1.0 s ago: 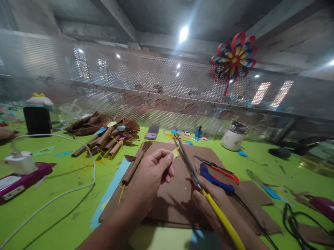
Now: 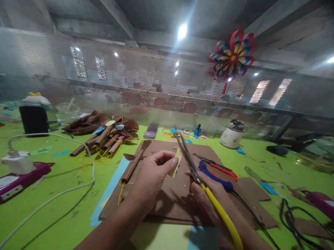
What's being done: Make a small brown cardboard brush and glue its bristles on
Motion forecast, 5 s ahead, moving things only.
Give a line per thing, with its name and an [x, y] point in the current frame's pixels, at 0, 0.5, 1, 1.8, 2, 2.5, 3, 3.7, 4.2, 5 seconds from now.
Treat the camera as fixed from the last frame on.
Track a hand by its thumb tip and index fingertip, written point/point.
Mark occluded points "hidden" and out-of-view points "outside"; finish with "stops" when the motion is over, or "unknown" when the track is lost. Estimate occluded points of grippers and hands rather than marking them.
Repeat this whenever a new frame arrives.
right hand: [190, 188]/[186, 177] [188, 191]/[188, 188] [192, 193]/[188, 180] [191, 196]/[191, 192] [192, 198]/[191, 188] [192, 196]/[191, 191] [192, 195]/[185, 188] [190, 197]/[187, 189] [189, 198]/[187, 190] [190, 201]/[190, 193]

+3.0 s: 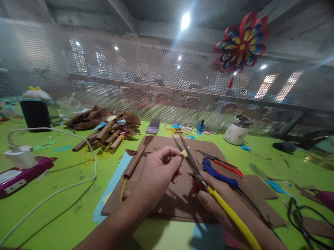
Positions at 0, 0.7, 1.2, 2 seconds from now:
right hand: [198, 194]/[189, 186] [195, 196]/[192, 187] [193, 196]/[191, 187] [194, 200]/[194, 191]

